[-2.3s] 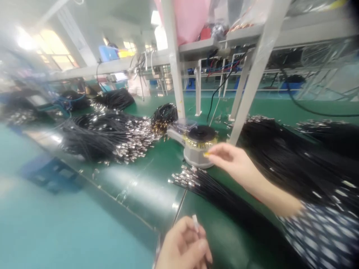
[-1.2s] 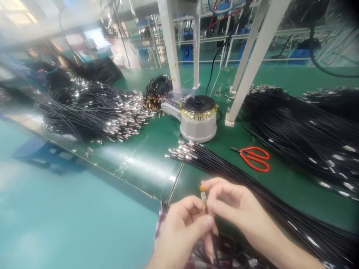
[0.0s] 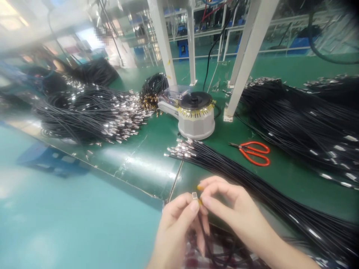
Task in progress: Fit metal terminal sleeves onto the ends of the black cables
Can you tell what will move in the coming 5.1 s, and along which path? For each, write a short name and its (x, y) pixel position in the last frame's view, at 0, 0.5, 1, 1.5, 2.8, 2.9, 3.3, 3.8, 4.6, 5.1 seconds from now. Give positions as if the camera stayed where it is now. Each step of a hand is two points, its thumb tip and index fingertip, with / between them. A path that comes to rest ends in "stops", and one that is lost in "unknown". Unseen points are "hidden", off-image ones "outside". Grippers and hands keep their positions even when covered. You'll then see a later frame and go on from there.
black cable with metal plug: (200, 217) (200, 222) (202, 223) (202, 225) (179, 223) (180, 224) hidden hidden hidden hidden
black cable with metal plug: hidden hidden hidden hidden hidden (201, 165) (190, 197) (202, 205) (205, 207) (205, 206)
small yellow tape strip: (200, 188) (199, 189) (198, 190) (198, 190) hidden hidden hidden (214, 190) (205, 200) (204, 199)
left hand: (199, 201)/(202, 217) (204, 208)/(197, 214) (204, 205)/(203, 216) (206, 211)/(196, 218) (181, 208)/(168, 229) (181, 209)/(169, 225) (169, 176)/(174, 173) (206, 202)/(202, 210) (209, 203)/(207, 213) (209, 202)/(206, 212)
right hand: (202, 198)/(207, 210) (199, 197)/(204, 206) (197, 198)/(204, 207) (198, 205)/(204, 214) (217, 166)/(217, 173) (219, 171)/(220, 177) (221, 208)/(219, 217) (218, 186)/(225, 184) (207, 196)/(219, 191) (204, 193)/(217, 191)

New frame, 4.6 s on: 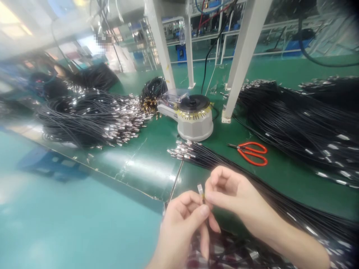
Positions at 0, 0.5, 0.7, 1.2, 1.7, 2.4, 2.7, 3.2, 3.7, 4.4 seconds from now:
black cable with metal plug: (204, 206) (204, 206) (204, 206) (203, 212) (195, 212) (200, 217) (200, 217) (204, 218) (199, 220) (192, 227)
small yellow tape strip: (204, 200) (203, 198) (203, 198) (202, 195) (193, 193) (198, 197) (197, 196) (202, 213) (197, 201) hidden
left hand: (208, 202)/(206, 212) (208, 202)/(206, 212) (208, 202)/(205, 212) (201, 194)/(200, 213) (192, 190)/(200, 204) (202, 201)/(196, 206) (201, 199)/(203, 207) (205, 215)/(208, 234) (205, 206)/(194, 210) (195, 200)/(194, 215)
right hand: (205, 195)/(217, 190) (203, 192)/(215, 190) (203, 193)/(215, 191) (202, 192)/(215, 194) (207, 183)/(209, 186) (200, 190)/(211, 202) (198, 191)/(209, 202) (200, 215)/(207, 211) (209, 180)/(210, 187) (215, 167)/(213, 166)

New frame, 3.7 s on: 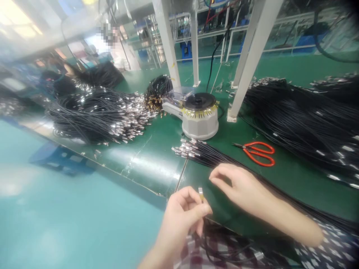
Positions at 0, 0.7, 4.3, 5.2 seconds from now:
black cable with metal plug: (204, 218) (196, 225) hidden hidden
black cable with metal plug: hidden hidden (203, 189) (210, 198)
small yellow tape strip: hidden hidden (212, 158) (210, 192)
left hand: (210, 204)/(198, 208) (199, 198)/(198, 213) (208, 192)/(203, 198) (217, 198)/(211, 203)
right hand: (214, 179)/(214, 186) (220, 166)/(217, 166) (213, 159)/(218, 166) (211, 190)/(218, 197)

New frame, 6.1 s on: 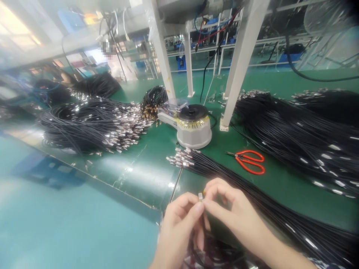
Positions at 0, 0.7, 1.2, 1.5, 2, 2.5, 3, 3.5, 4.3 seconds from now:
black cable with metal plug: (203, 212) (200, 218) (200, 220) (200, 218) (200, 219) (190, 218) (182, 232) hidden hidden
black cable with metal plug: hidden hidden hidden hidden hidden hidden hidden (211, 179) (206, 201)
black cable with metal plug: hidden hidden hidden hidden hidden hidden hidden (211, 177) (198, 193)
small yellow tape strip: (203, 202) (202, 204) (199, 203) (198, 206) (196, 209) (185, 205) hidden hidden hidden
left hand: (205, 201)/(204, 214) (200, 201)/(200, 213) (204, 207)/(199, 217) (204, 209)/(203, 221) (203, 216)/(199, 225) (192, 206)/(191, 201) (176, 214)/(173, 226) (192, 212)/(192, 224) (210, 193)/(210, 200)
right hand: (204, 200)/(213, 210) (204, 202)/(212, 213) (201, 199)/(212, 217) (198, 200)/(206, 211) (195, 211)/(199, 212) (209, 180)/(208, 182) (216, 175)/(216, 181) (207, 180)/(208, 184) (249, 162)/(244, 157)

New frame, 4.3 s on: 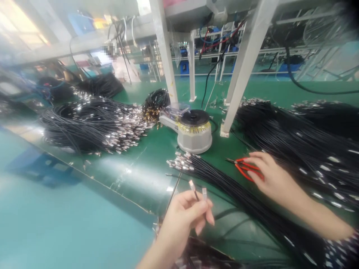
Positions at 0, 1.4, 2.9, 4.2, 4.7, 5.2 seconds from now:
black cable with metal plug: (205, 208) (206, 212) (201, 213) (201, 213) (200, 206) (188, 241)
black cable with metal plug: (197, 199) (191, 205) (185, 211) (185, 207) (185, 203) (196, 212)
small yellow tape strip: hidden (206, 204) (201, 206) (199, 205) (197, 200) hidden
left hand: (210, 200)/(209, 207) (212, 208)/(206, 215) (209, 212)/(197, 214) (205, 208)/(201, 214) (204, 203)/(203, 207) (192, 200)/(190, 206)
right hand: (249, 170)/(244, 164) (209, 202)/(214, 195) (205, 202)/(213, 214) (196, 205)/(203, 207) (199, 198)/(199, 205) outside

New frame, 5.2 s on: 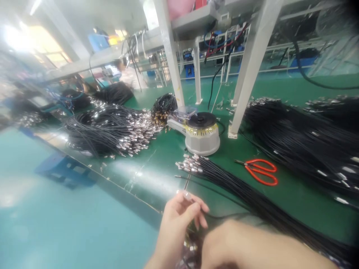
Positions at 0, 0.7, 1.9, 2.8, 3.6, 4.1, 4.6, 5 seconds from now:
black cable with metal plug: (205, 213) (205, 209) (211, 214) (210, 221) (212, 223) (210, 220) (210, 218) (197, 230)
small yellow tape strip: hidden (215, 128) (210, 206) (211, 208) (209, 206) (206, 208) (207, 209) (192, 213)
left hand: (201, 200)/(199, 207) (213, 210)/(210, 216) (216, 212)/(217, 221) (211, 205)/(212, 227) (214, 211)/(212, 219) (213, 212)/(205, 217) (213, 214)/(214, 224) (203, 210)/(201, 203)
right hand: outside (214, 123)/(215, 124) (213, 208)/(219, 211) (212, 209)/(219, 215) (209, 204)/(215, 212) (208, 207)/(214, 215) (202, 206)/(209, 212) (214, 191)/(213, 192)

